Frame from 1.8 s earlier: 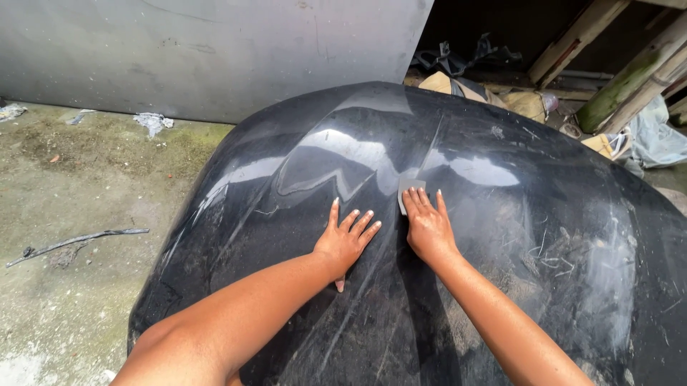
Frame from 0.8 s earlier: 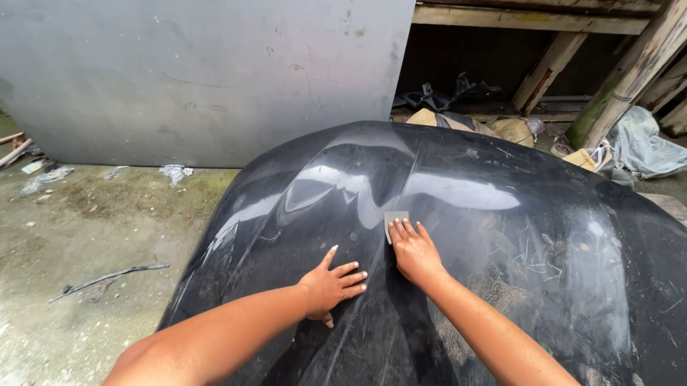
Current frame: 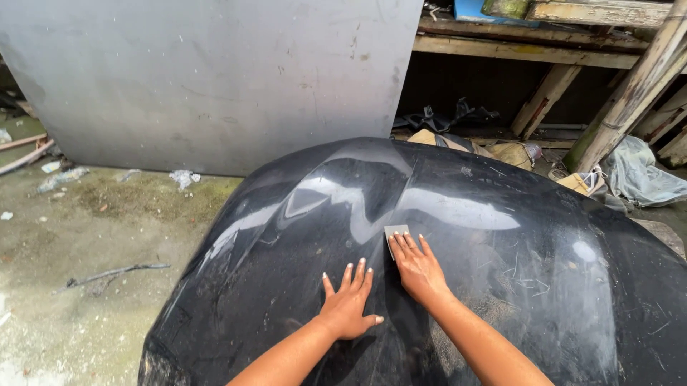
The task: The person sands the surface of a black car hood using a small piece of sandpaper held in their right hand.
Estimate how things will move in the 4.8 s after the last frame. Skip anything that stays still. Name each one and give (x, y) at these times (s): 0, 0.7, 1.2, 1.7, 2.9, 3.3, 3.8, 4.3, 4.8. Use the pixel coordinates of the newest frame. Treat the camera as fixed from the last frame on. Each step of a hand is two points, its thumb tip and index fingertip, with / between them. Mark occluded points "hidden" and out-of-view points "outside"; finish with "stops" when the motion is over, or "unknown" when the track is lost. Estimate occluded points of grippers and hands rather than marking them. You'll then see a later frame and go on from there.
small gray sandpaper piece: (396, 237) (389, 237) (388, 229) (408, 234) (394, 218) stops
left hand: (381, 319)/(371, 269) (375, 298)/(367, 257) (376, 293)/(366, 252) (376, 291)/(361, 249) (384, 298)/(369, 242) (383, 294)/(372, 242) (383, 292)/(372, 243) (383, 285)/(375, 243) (383, 284)/(373, 247)
right hand: (406, 262)/(392, 238) (386, 260)/(381, 236) (395, 244)/(380, 222) (419, 255)/(401, 232) (392, 235)/(389, 213) (392, 234)/(389, 213) (401, 241)/(391, 216) stops

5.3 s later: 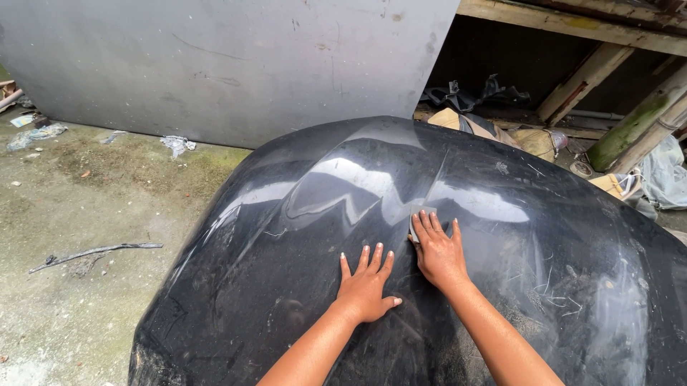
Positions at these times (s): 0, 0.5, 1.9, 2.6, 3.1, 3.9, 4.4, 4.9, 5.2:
small gray sandpaper piece: (421, 220) (420, 219) (417, 219) (430, 186) (443, 158) (406, 250) (414, 267) (406, 240) (416, 219)
left hand: (399, 299)/(392, 252) (398, 302)/(390, 252) (397, 302)/(391, 253) (397, 298)/(390, 251) (394, 292)/(390, 246) (391, 311)/(388, 261) (395, 330)/(384, 280) (398, 323)/(384, 272) (400, 322)/(384, 272)
right hand: (413, 241)/(414, 215) (413, 239)/(413, 215) (412, 237)/(411, 214) (423, 200)/(424, 185) (435, 164)/(437, 158) (417, 280)/(398, 251) (424, 294)/(408, 268) (411, 266)/(397, 241) (421, 242)/(407, 214)

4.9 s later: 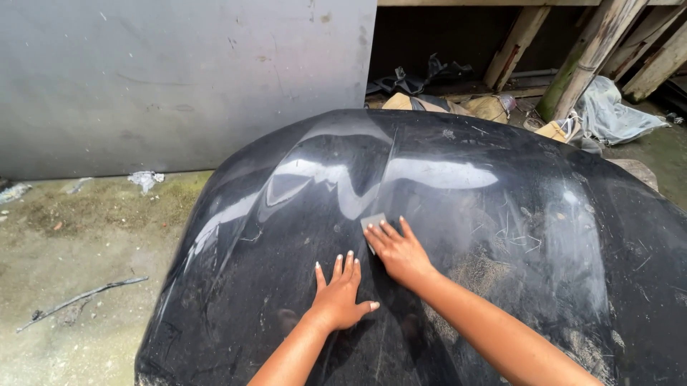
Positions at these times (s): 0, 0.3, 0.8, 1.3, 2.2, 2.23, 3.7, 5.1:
small gray sandpaper piece: (375, 226) (379, 205) (384, 196) (371, 219) (378, 241) (378, 238) (381, 216) (366, 230)
right hand: (384, 250)/(366, 230) (389, 226)/(371, 203) (396, 218)/(378, 196) (394, 245)/(368, 223) (389, 270)/(369, 249) (389, 268)/(369, 248) (397, 244)/(375, 221) (384, 257)/(363, 237)

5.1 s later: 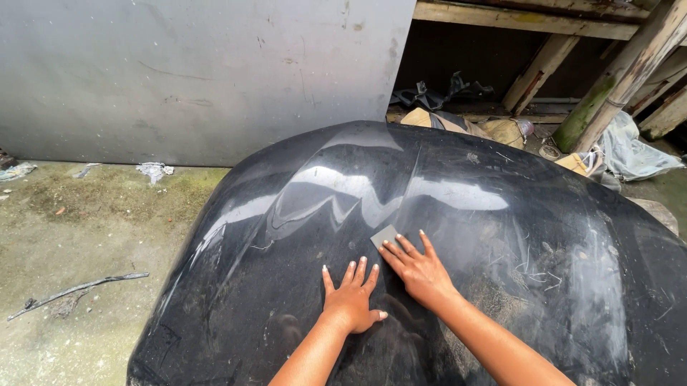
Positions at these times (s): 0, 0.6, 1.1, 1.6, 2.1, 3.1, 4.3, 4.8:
small gray sandpaper piece: (385, 239) (392, 229) (390, 229) (385, 227) (397, 211) (389, 232) (395, 238) (394, 241)
right hand: (402, 269)/(382, 247) (416, 262)/(388, 236) (413, 259)/(388, 235) (405, 256)/(382, 236) (419, 242)/(396, 213) (392, 260)/(384, 237) (417, 264)/(392, 243) (399, 268)/(388, 246)

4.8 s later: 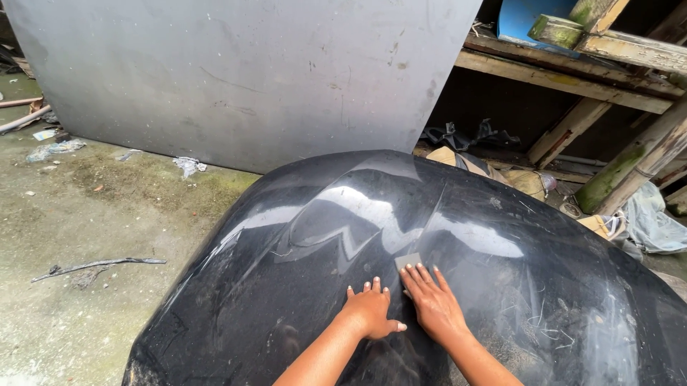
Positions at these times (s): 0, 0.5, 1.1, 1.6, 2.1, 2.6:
small gray sandpaper piece: (409, 266) (413, 258) (408, 263) (403, 261) (420, 243) (418, 243)
right hand: (411, 293)/(402, 269) (429, 290)/(409, 261) (423, 294)/(404, 266) (414, 292)/(400, 268) (420, 268)/(415, 246) (403, 268)/(411, 243)

